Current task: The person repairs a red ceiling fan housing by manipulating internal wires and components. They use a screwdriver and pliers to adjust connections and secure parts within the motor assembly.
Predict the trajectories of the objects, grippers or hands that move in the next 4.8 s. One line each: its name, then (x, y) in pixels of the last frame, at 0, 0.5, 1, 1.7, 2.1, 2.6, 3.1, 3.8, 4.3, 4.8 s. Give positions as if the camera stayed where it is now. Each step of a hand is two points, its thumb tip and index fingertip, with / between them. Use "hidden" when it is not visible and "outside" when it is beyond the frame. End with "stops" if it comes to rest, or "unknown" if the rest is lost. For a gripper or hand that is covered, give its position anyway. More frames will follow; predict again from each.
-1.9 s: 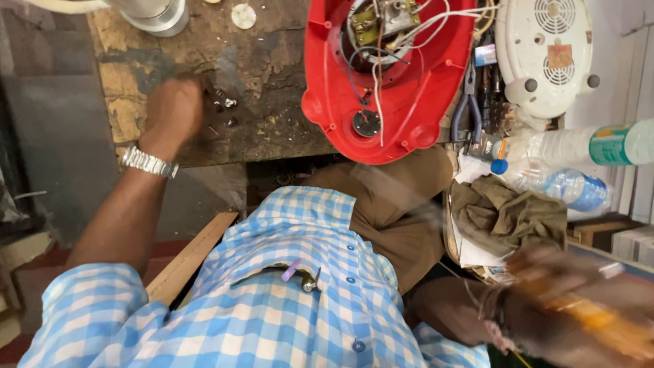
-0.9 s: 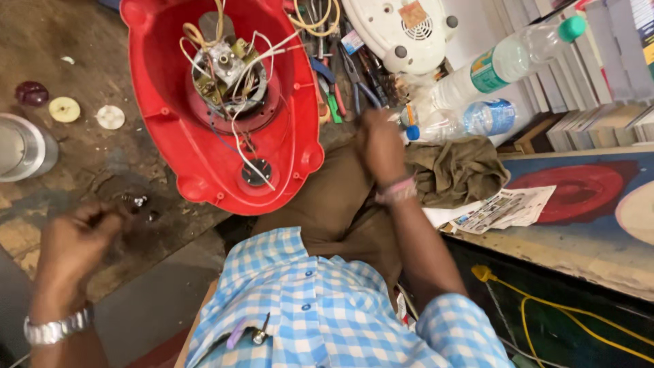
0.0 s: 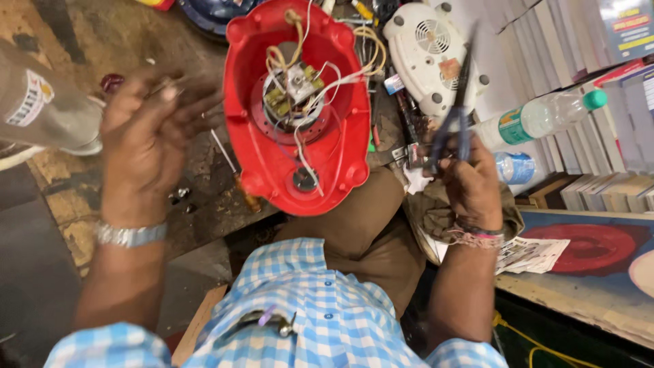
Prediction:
red plastic housing with motor and wires: (296, 106) (296, 106) (296, 106) (294, 109) (287, 119) (293, 118) (298, 112) stops
orange-handled screwdriver: (236, 172) (236, 172) (236, 172) (236, 172) (236, 172) (236, 172) (236, 172) (229, 160) (198, 199) (370, 85)
blue-handled long-nose pliers: (457, 110) (322, 124) (316, 126) (313, 127) (311, 131) (309, 136) (307, 140) (386, 108) stops
small metal screw: (176, 84) (241, 57) (247, 66) (262, 124) hidden hidden hidden hidden hidden hidden
left hand: (170, 92)/(176, 77) (224, 54)/(241, 48) (234, 63)/(251, 61) (234, 110)/(249, 106) (229, 138)/(251, 122) (234, 139)/(251, 126) (236, 123)/(253, 111) (243, 202)/(252, 192) (207, 207)/(189, 173) (234, 122)/(237, 102)
right hand: (446, 156)/(445, 145) (347, 170)/(335, 158) (345, 166)/(336, 158) (332, 136)/(350, 132) (294, 138)/(306, 137) (287, 136)/(293, 136) (335, 162)/(360, 158) (374, 131)/(393, 126) (309, 204)/(320, 147) (351, 90)/(400, 41)

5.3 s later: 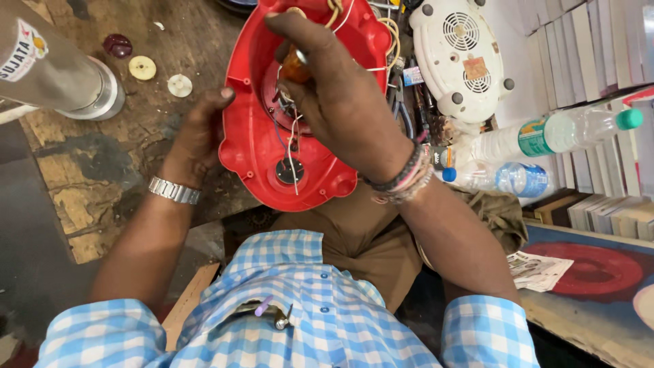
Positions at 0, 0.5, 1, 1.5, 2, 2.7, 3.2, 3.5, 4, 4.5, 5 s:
orange-handled screwdriver: (295, 70) (287, 73) (274, 74) (276, 51) (276, 67) (280, 62) (281, 64) (279, 66) (278, 61) (283, 68) (288, 68)
right hand: (291, 85)/(287, 27) (284, 92)/(276, 39) (259, 94)/(250, 24) (248, 78)/(248, 12) (269, 89)/(246, 34) (265, 82)/(263, 9) (273, 81)/(249, 20) (273, 85)/(253, 28) (261, 74)/(250, 12) (266, 79)/(269, 23) (274, 82)/(272, 22)

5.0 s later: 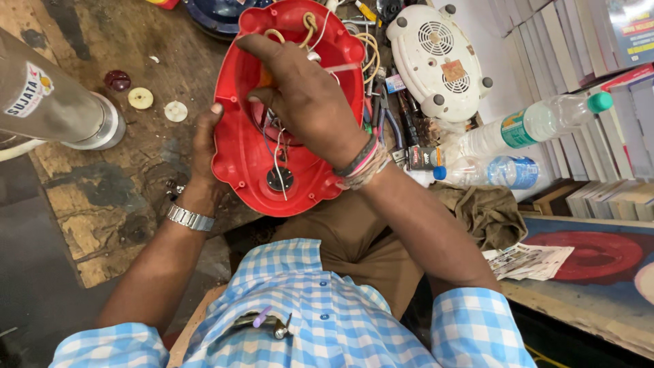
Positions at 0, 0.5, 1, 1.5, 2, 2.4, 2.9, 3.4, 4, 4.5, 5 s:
red plastic housing with motor and wires: (288, 107) (287, 107) (280, 114) (282, 115) (280, 111) (279, 111) (277, 111) (276, 129) (286, 106) (279, 97) (249, 83)
orange-handled screwdriver: (266, 80) (257, 87) (246, 73) (258, 104) (254, 101) (254, 92) (254, 101) (248, 104) (271, 70) (371, 80) (400, 172)
left hand: (214, 103)/(257, 95) (215, 104)/(252, 95) (214, 106)/(246, 93) (215, 108)/(244, 98) (213, 107)/(246, 97) (214, 104)/(247, 98) (209, 104)/(237, 95) (205, 119)/(225, 111) (216, 124)/(235, 116) (194, 123)/(200, 115) (156, 117)/(163, 91)
right hand: (256, 95)/(246, 39) (252, 111)/(224, 72) (257, 92)/(209, 63) (261, 116)/(215, 81) (259, 107)/(207, 78) (251, 109)/(240, 59) (223, 93)/(243, 108) (209, 84)/(231, 107) (223, 65)/(253, 59) (426, 84)/(425, 62) (377, 183)/(387, 170)

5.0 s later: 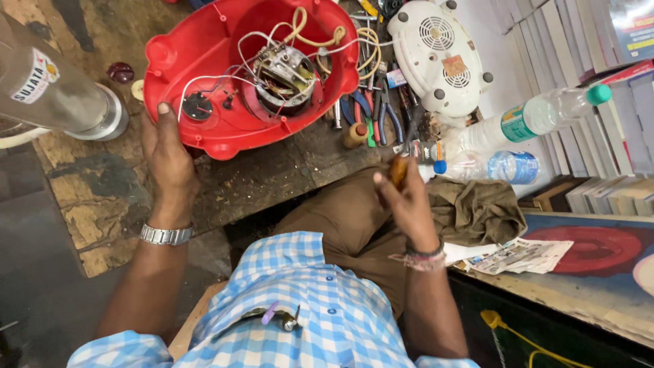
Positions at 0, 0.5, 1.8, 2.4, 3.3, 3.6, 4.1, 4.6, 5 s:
red plastic housing with motor and wires: (251, 77) (253, 57) stops
orange-handled screwdriver: (402, 164) (306, 182) (240, 143) stops
small amber bottle with red cap: (355, 136) (355, 136) (355, 136) (355, 136) (355, 136) (355, 136) (408, 93) stops
left hand: (161, 105)/(168, 81) (146, 57)/(162, 45) (270, 130)/(275, 120) (275, 180)/(275, 167) (262, 189)/(267, 166) (278, 204)/(275, 169) (282, 201)/(279, 164) (282, 200)/(275, 159) (280, 196)/(272, 157)
right hand: (378, 175)/(388, 162) (315, 201)/(323, 183) (290, 66)/(285, 52) (322, 50)/(322, 34) (295, 164)/(294, 155) (355, 145)/(384, 127) (405, 95)/(424, 86) (397, 100)/(432, 74) (320, 111)/(327, 84)

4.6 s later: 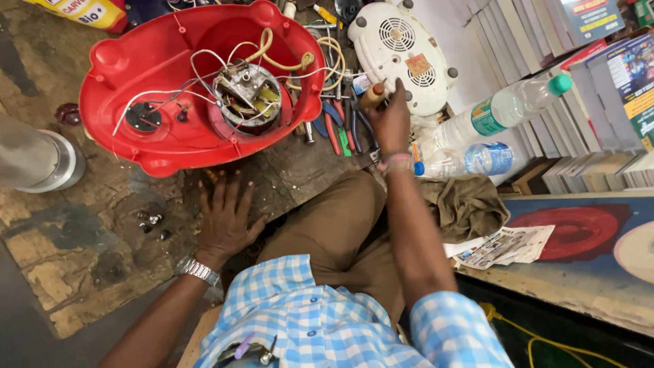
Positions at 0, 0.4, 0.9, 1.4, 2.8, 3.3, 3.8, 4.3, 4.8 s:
left hand: (263, 222)/(250, 181) (260, 217)/(246, 179) (258, 215)/(246, 180) (259, 214)/(246, 179) (264, 201)/(249, 171) (272, 223)/(257, 184) (271, 220)/(260, 173) stops
right hand: (365, 106)/(397, 76) (290, 125)/(294, 97) (306, 127)/(302, 107) (309, 126)/(308, 117) outside (382, 57)/(392, 48) (324, 215)/(324, 211) (311, 237)/(334, 245) (311, 298)/(326, 305)

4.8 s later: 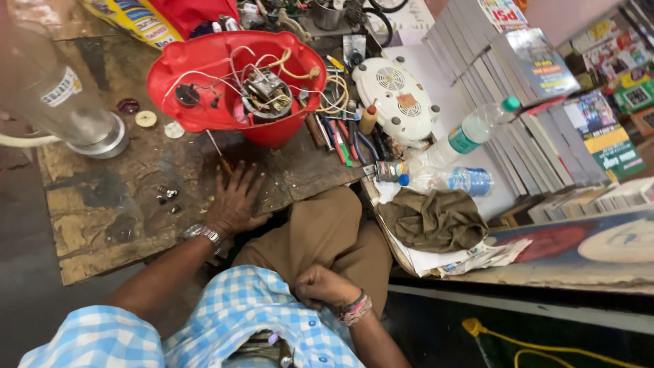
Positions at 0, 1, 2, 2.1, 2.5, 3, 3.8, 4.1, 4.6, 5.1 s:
red plastic housing with motor and wires: (237, 86) (237, 86) (278, 145) (275, 166) (286, 173) (286, 169) (283, 179) (281, 162) (299, 185) (284, 193)
left hand: (269, 220)/(263, 173) (131, 115)/(135, 111) (235, 127)/(230, 116) (236, 131)/(238, 114) (252, 134)/(254, 114) (260, 124)/(263, 108) (254, 139)/(256, 121) (244, 118)/(245, 107) (256, 158)/(254, 133) (239, 169)/(240, 147)
right hand: (295, 291)/(309, 302) (265, 195)/(273, 195) (313, 215)/(327, 175) (309, 233)/(325, 191) (305, 165)/(305, 151) (299, 162)/(301, 149) (296, 175)/(297, 162) (344, 160)/(366, 144) (333, 223)/(337, 207) (313, 238)/(321, 217)

